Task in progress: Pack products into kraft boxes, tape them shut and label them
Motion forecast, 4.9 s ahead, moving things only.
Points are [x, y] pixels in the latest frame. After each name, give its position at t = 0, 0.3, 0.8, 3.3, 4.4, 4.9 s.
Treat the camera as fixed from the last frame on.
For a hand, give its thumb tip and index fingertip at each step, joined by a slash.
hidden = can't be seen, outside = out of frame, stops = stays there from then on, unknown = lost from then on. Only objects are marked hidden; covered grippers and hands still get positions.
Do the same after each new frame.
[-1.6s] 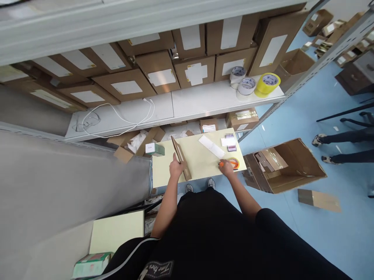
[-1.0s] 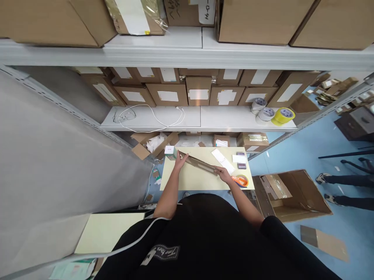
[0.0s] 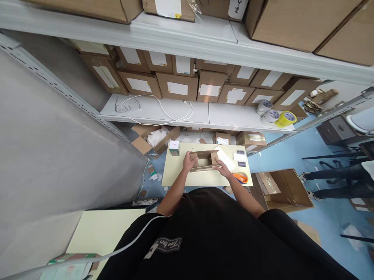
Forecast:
orange tape dispenser: [240, 177] [240, 177] [240, 177] [211, 164] [207, 165] [204, 163]
right hand: [212, 167]/[214, 159] [212, 166]/[214, 159] [212, 163]/[218, 156] [210, 168]/[211, 162] [207, 170]/[208, 164] [202, 165]/[205, 162]

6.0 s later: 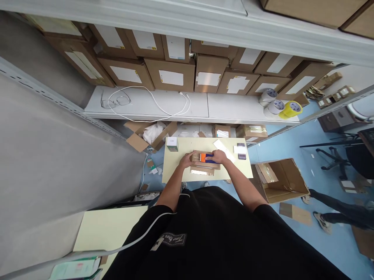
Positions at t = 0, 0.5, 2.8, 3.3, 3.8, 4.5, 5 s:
small kraft box: [203, 163] hidden [207, 162] [208, 162] [207, 162] [204, 155] [209, 150]
orange tape dispenser: [206, 157] [218, 159] [241, 169] stops
right hand: [204, 159]/[212, 159] [216, 159]/[224, 161] [234, 161]/[233, 163] [217, 159]/[217, 163] unknown

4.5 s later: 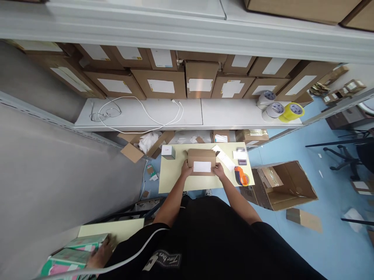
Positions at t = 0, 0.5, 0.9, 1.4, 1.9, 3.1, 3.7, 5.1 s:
white paper slip: [240, 155] [240, 155] [240, 155] [240, 155] [240, 155] [237, 155] [234, 152] [217, 152]
left hand: [193, 168]/[189, 159] [189, 165]/[187, 157] [199, 167]/[197, 166] [199, 171]/[198, 169] [199, 170]/[198, 170] [199, 172]/[198, 170] [199, 171]/[198, 169] [190, 179]/[191, 176]
right hand: [212, 167]/[213, 163] [219, 167]/[221, 161] [215, 160]/[214, 154] [210, 157]/[209, 149] [209, 154]/[208, 155] [245, 157]/[247, 157] [243, 153]/[243, 157] [210, 160]/[211, 155]

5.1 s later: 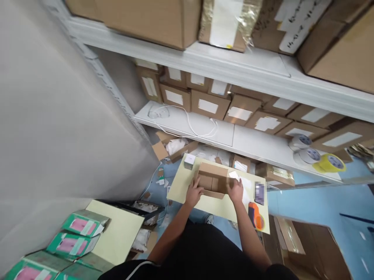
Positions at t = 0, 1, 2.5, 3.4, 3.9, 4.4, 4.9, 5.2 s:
small kraft box: [213, 180] [158, 226] outside outside [210, 207] [221, 190] stops
white padding wad: hidden hidden outside outside [211, 212] [221, 190] [223, 185] [218, 187]
left hand: [201, 192]/[204, 189] [162, 249]/[161, 246] outside outside [202, 227]/[202, 223] [209, 199]/[214, 194] [196, 171]/[197, 163] [188, 158]/[184, 152]
right hand: [227, 181]/[229, 176] [168, 209]/[162, 202] outside outside [230, 208]/[225, 198] [237, 199]/[236, 189] [205, 170]/[205, 166] [185, 162]/[185, 159]

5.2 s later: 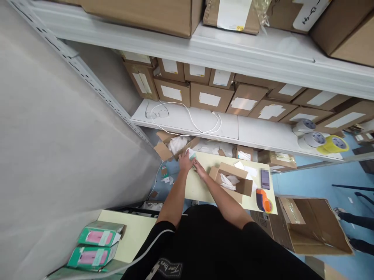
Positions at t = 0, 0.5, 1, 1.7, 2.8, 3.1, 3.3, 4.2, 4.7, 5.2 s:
small kraft box: [230, 182] [230, 182] [230, 182] [230, 180] [239, 223] [221, 251] outside outside outside outside
green product box: [191, 155] [189, 157] [218, 173] [228, 179] [232, 221] [216, 245] outside outside outside outside
left hand: [195, 156]/[190, 150] [186, 156]/[183, 152] [207, 169]/[204, 164] [221, 187]/[219, 176] [227, 237]/[228, 237] [214, 268]/[214, 266] outside outside outside outside
right hand: [193, 162]/[192, 157] [202, 164]/[200, 161] [231, 177]/[235, 172] [242, 193]/[245, 185] [259, 223]/[254, 208] [240, 251]/[231, 235] outside outside outside outside

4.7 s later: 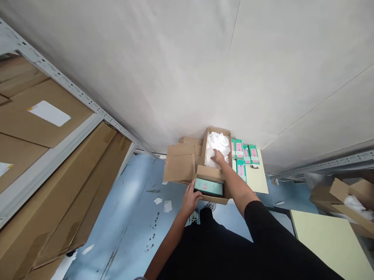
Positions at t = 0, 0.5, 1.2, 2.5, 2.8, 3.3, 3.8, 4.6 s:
small kraft box: [210, 185] [213, 185] [238, 202] outside outside outside outside [358, 276]
green product box: [209, 187] [210, 187] [236, 212] outside [353, 279] outside hidden hidden
white padding wad: [214, 155] [217, 158] [234, 203] outside [361, 278] outside outside hidden
left hand: [200, 197]/[202, 196] [201, 197]/[203, 197] [224, 213]/[225, 213] [346, 267]/[349, 270] [343, 253]/[346, 244] [325, 248]/[349, 258] [350, 257]/[355, 257] [346, 259]/[357, 266]
right hand: [212, 157]/[214, 149] [222, 156]/[220, 152] [250, 222]/[247, 209] outside outside outside outside outside

